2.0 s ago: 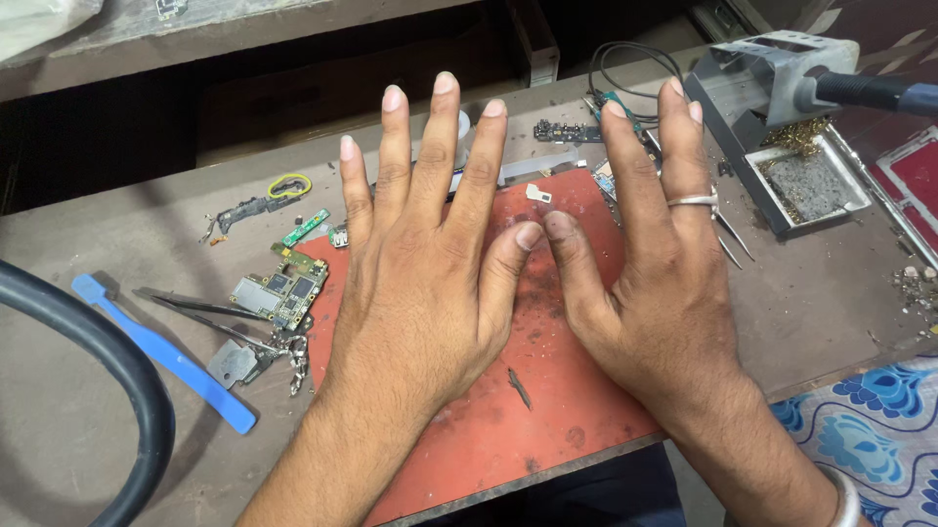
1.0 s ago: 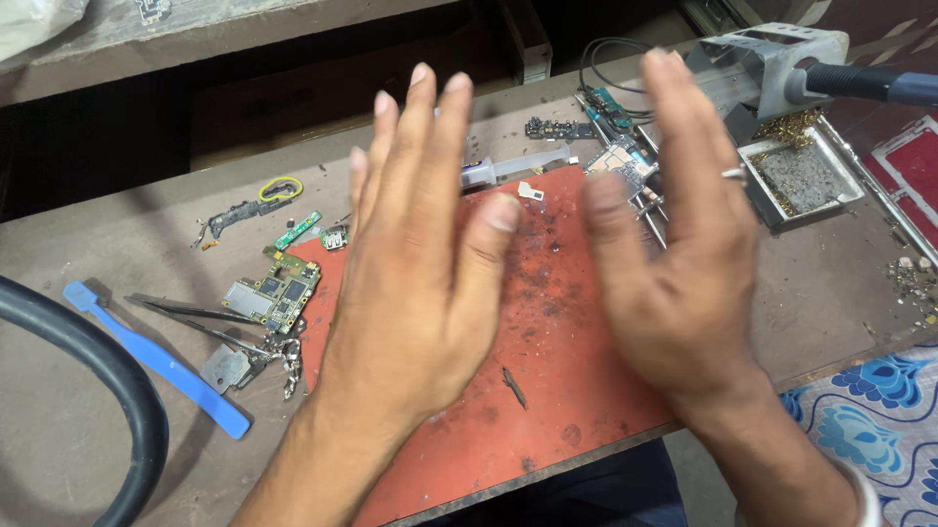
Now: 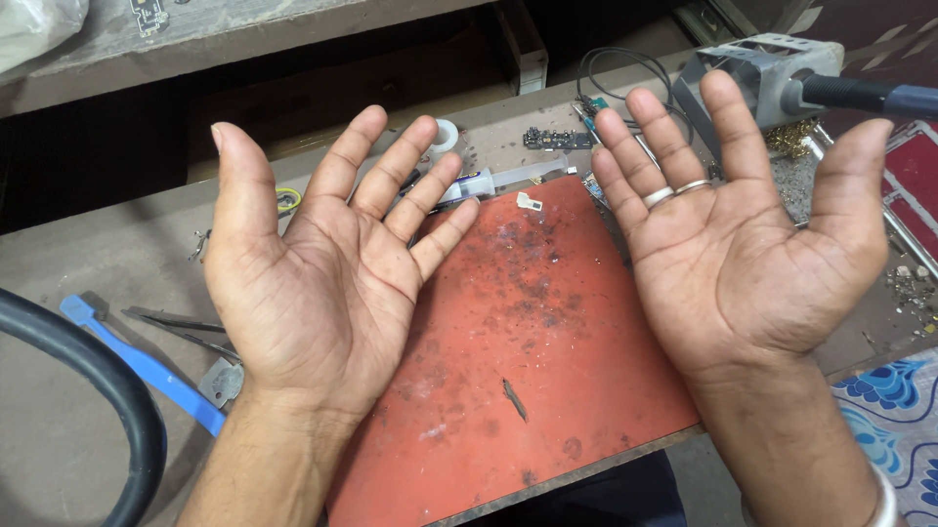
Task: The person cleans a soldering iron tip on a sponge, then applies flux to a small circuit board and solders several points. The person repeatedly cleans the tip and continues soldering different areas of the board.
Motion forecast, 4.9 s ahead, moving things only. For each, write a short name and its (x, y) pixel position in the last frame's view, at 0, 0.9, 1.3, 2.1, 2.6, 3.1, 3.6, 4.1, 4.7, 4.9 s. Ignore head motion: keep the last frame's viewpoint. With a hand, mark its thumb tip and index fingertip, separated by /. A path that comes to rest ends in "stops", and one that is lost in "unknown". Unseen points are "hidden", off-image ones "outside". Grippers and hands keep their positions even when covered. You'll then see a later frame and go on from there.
blue-handled soldering iron: (894, 100) (894, 100) (894, 100) outside outside outside outside outside stops
left hand: (205, 147)/(390, 112) (238, 117)/(412, 89) (560, 244)/(519, 117) (779, 77)/(800, 4) (793, 81)/(808, 38) (788, 87)/(812, 39) (786, 83)/(812, 37) (782, 88)/(807, 42) stops
right hand: (882, 144)/(702, 74) (930, 149)/(746, 59) (662, 203)/(704, 119) (906, 90)/outside outside outside/(926, 165) (872, 147)/(892, 128) (877, 148)/(874, 138) stops

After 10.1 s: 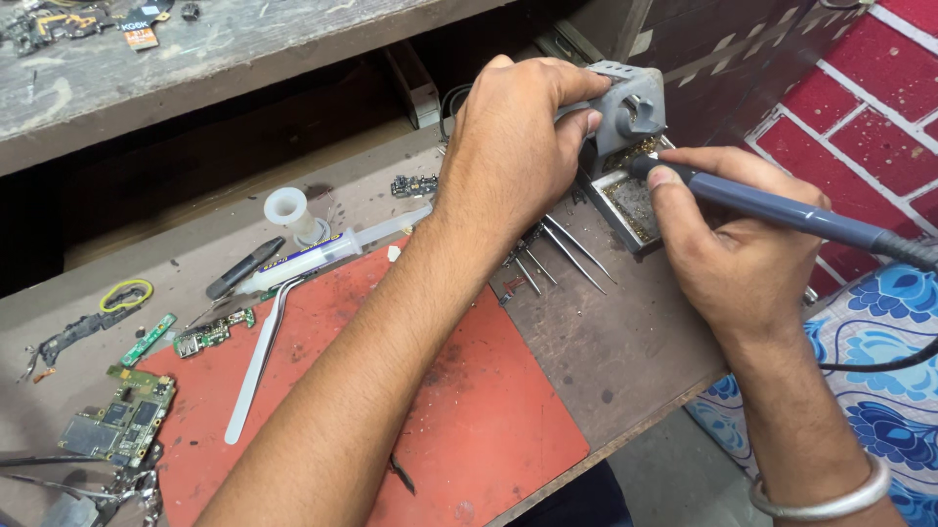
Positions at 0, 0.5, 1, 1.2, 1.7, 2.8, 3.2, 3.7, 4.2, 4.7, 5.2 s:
blue-handled soldering iron: (730, 195) (735, 189) (736, 192) (734, 191) (736, 189) (734, 186) (737, 189) (735, 188) (736, 193) (736, 200) (750, 194)
right hand: (664, 167)/(665, 147) (666, 164)/(670, 149) (671, 169)/(674, 148) (667, 164)/(667, 148) (674, 167)/(677, 147) (670, 166)/(677, 145) (671, 163)/(675, 144) (674, 167)/(678, 146) (673, 170)/(678, 146) (671, 175)/(679, 151) (686, 171)/(690, 151)

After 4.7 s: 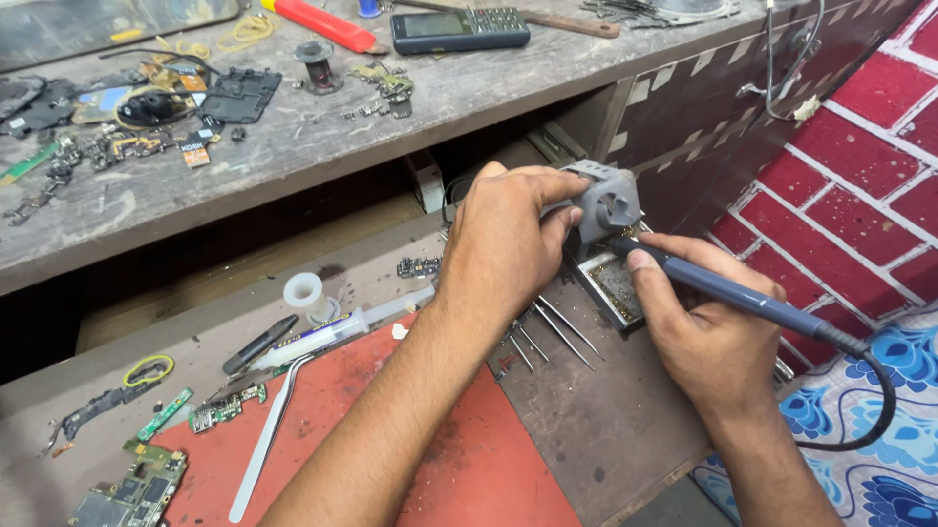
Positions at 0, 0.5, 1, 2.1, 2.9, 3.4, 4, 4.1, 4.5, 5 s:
blue-handled soldering iron: (698, 278) (709, 274) (696, 281) (738, 292) (676, 296) (616, 306) (609, 306) (630, 288) (625, 299) (574, 323)
small phone circuit board with cutouts: hidden hidden hidden (489, 322) (489, 294) (404, 384) (379, 391) (370, 399) stops
curved silver tweezers: (264, 438) (264, 438) (264, 438) (264, 438) (264, 438) (264, 438) (275, 416) (277, 413) (284, 399) (313, 387)
left hand: (575, 214)/(583, 181) (573, 211)/(580, 177) (572, 211)/(579, 177) (551, 203)/(559, 171) (505, 316)/(466, 269) (432, 393)/(380, 337) (403, 416)/(377, 370) (375, 390)/(364, 351) (290, 422)/(261, 410) (303, 400)/(279, 391)
right hand: (639, 256)/(644, 235) (651, 253)/(654, 235) (637, 252)/(641, 235) (694, 260)/(686, 254) (664, 271)/(627, 282) (599, 284)/(566, 279) (599, 291)/(572, 284) (626, 276)/(597, 281) (615, 283)/(591, 288) (553, 310)/(523, 300)

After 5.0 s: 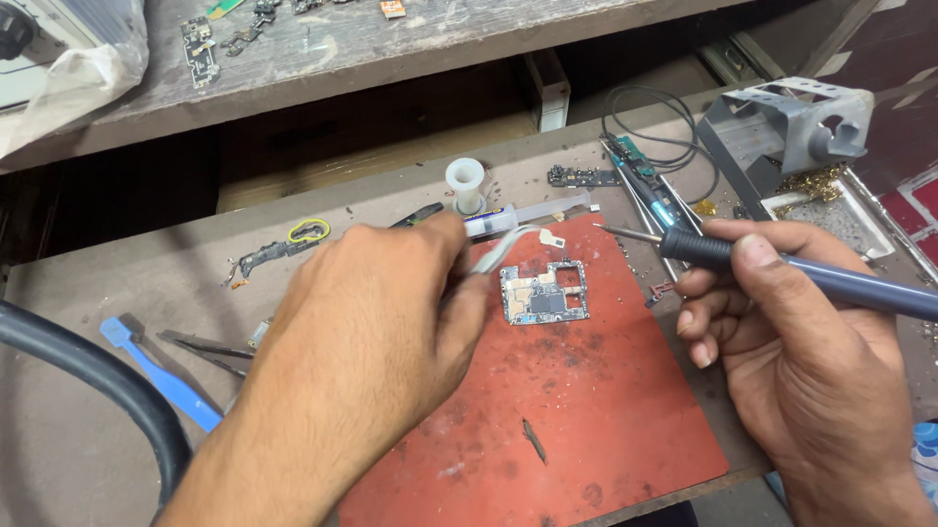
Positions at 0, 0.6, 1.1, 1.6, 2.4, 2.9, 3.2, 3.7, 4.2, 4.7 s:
blue-handled soldering iron: (784, 269) (766, 296) (752, 322) (731, 344) (724, 337) stops
curved silver tweezers: (472, 274) (509, 284) (510, 295) stops
left hand: (467, 282)/(440, 269) (493, 289)/(503, 272) (494, 301)/(497, 291) (488, 302)/(498, 289) (484, 301)/(497, 287) (483, 301)/(496, 286) (483, 303)/(496, 285) (482, 301)/(496, 284) (481, 302)/(495, 284) (491, 306)/(495, 288)
right hand: (761, 250)/(716, 233) (704, 292)/(687, 258) (676, 319)/(662, 295) (656, 350)/(644, 318) (649, 341)/(638, 311) stops

